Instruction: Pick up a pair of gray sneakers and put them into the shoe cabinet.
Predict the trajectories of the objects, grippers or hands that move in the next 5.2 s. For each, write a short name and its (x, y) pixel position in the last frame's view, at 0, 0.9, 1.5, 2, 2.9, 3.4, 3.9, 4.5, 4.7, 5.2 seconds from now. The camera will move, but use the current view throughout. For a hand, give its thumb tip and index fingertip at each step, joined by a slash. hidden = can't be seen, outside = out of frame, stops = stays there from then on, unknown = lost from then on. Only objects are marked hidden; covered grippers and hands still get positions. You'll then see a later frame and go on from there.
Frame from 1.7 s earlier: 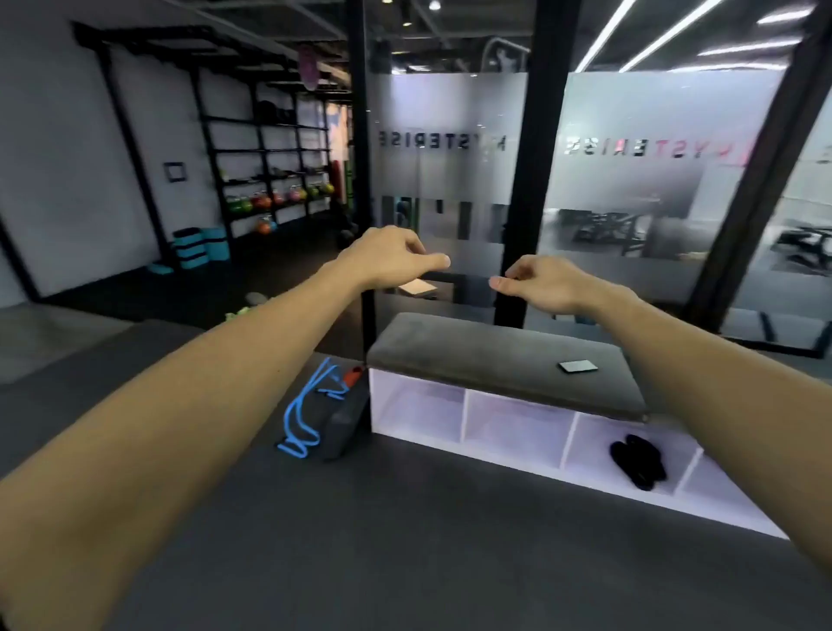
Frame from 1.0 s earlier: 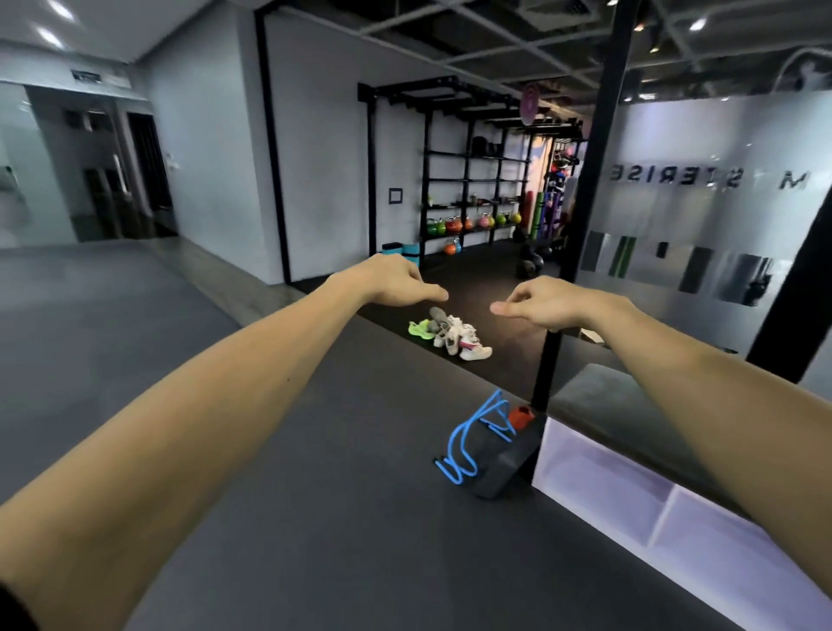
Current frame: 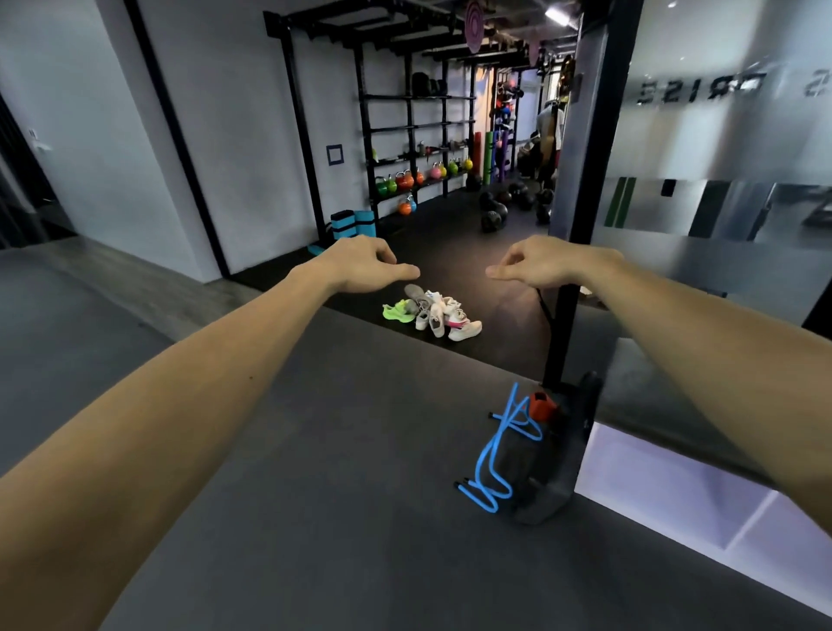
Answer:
left hand: (421, 265)/(397, 263) (378, 213)/(375, 209) (393, 198)/(391, 195) (396, 186)/(394, 184) (399, 186)/(397, 186) (402, 196)/(401, 197) (412, 214)/(411, 216) (419, 273)/(417, 274) (417, 293)/(415, 294) (417, 307)/(417, 307)
right hand: (482, 267)/(497, 271) (410, 213)/(425, 223) (416, 196)/(428, 203) (416, 184)/(425, 191) (415, 184)/(422, 189) (413, 195)/(417, 199) (423, 214)/(426, 218) (426, 270)/(429, 271) (425, 291)/(428, 290) (427, 299)/(427, 294)

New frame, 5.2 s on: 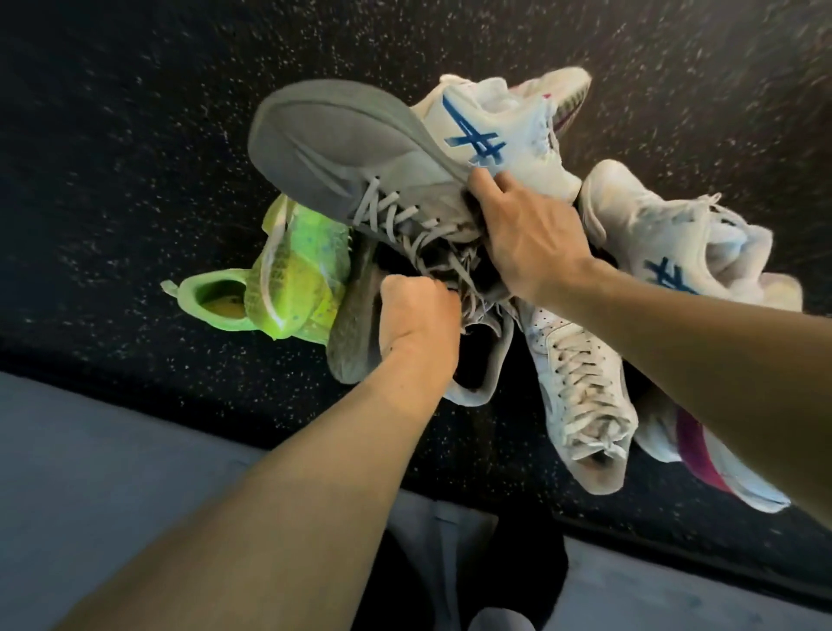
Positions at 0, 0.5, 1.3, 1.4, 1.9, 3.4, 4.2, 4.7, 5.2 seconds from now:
gray sneaker: (383, 182) outside hidden hidden hidden hidden hidden hidden hidden
gray sneaker: (370, 312) (340, 184) hidden hidden hidden hidden hidden hidden hidden
left hand: (431, 314)/(433, 319) (319, 191)/(322, 179) unknown
right hand: (494, 227)/(479, 174) (604, 0)/outside unknown

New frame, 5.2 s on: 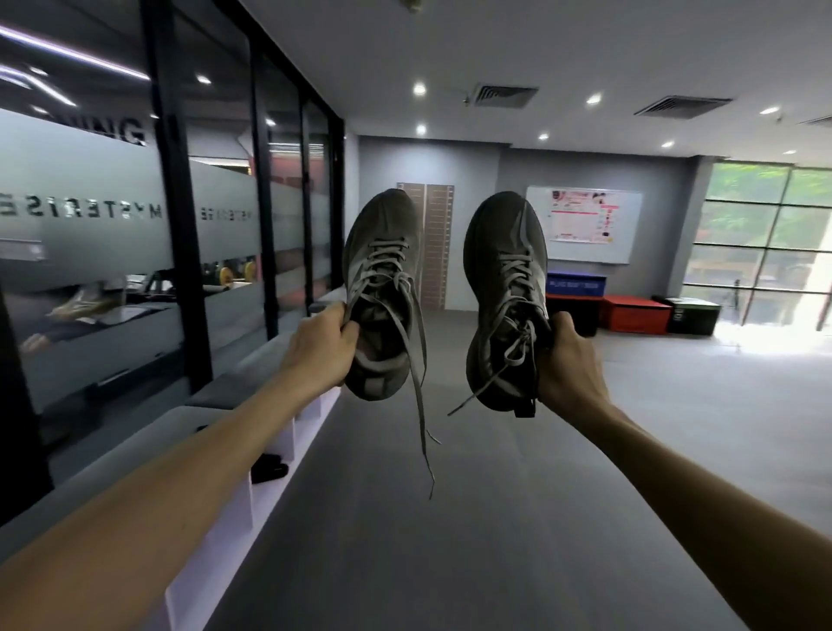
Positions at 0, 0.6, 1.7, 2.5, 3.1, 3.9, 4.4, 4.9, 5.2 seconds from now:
gray sneaker: (506, 301) (350, 277) (169, 438) outside outside outside outside stops
gray sneaker: (382, 293) (276, 282) (116, 487) outside outside outside outside stops
left hand: (346, 316)/(346, 330) (243, 308)/(243, 318) (62, 539)/(61, 551) outside outside outside outside outside outside
right hand: (527, 334)/(538, 331) (369, 297)/(373, 299) (177, 443)/(181, 441) outside outside outside outside outside outside

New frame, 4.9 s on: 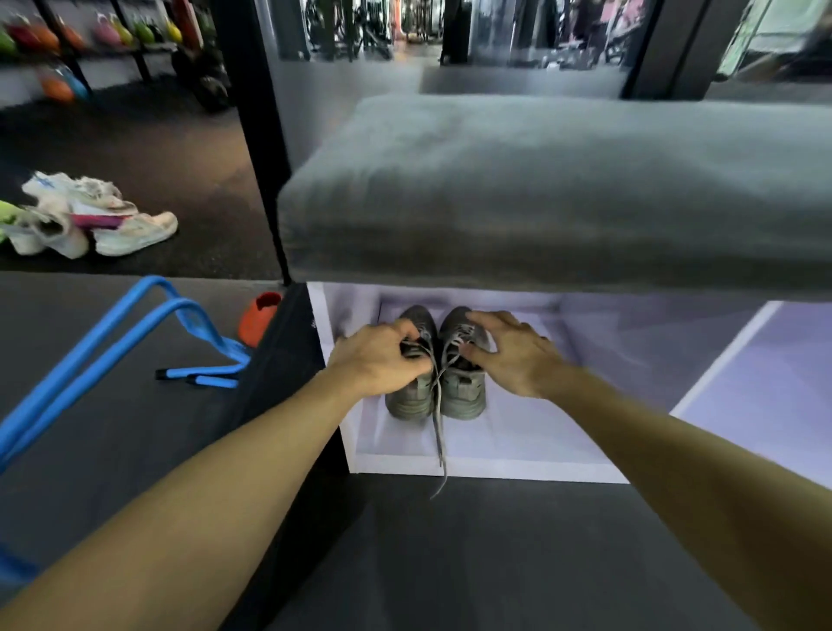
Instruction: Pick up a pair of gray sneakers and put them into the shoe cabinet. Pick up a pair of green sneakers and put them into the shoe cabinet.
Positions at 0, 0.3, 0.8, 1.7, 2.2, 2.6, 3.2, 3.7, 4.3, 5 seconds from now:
left hand: (430, 358)/(421, 334) (439, 349)/(422, 306) unknown

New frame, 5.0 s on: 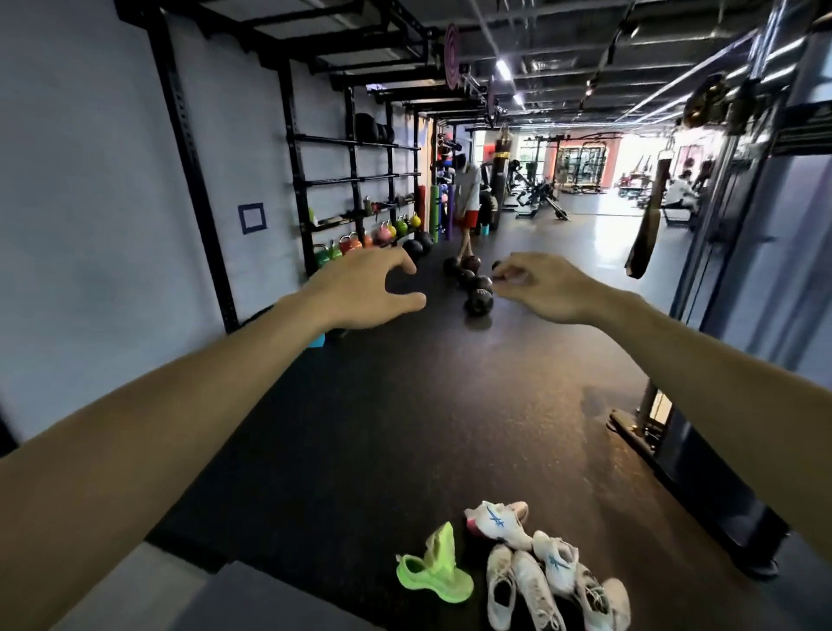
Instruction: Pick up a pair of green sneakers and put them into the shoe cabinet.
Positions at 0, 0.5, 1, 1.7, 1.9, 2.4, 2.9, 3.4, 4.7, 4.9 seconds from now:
neon green sneaker: (441, 552) (441, 552) (441, 552) (441, 552) (441, 552) (436, 539) (427, 528) (417, 530) (479, 402) (497, 344)
neon green sneaker: (433, 579) (433, 579) (433, 579) (433, 579) (433, 579) (433, 579) (439, 580) (437, 585) (514, 439) (535, 376)
left hand: (430, 298)/(417, 271) (449, 296)/(447, 285) (504, 346)/(505, 341) (488, 503)/(491, 500) (471, 544)/(477, 543) (438, 567)/(451, 565) (422, 545)/(423, 540) (409, 537)/(409, 531) (463, 420)/(457, 415) (474, 372)/(469, 364)
right hand: (491, 285)/(493, 275) (491, 294)/(497, 300) (525, 348)/(530, 348) (506, 498)/(511, 500) (485, 534)/(490, 536) (456, 575)/(456, 576) (418, 559)/(424, 561) (396, 556)/(402, 562) (482, 460)/(481, 446) (502, 396)/(501, 386)

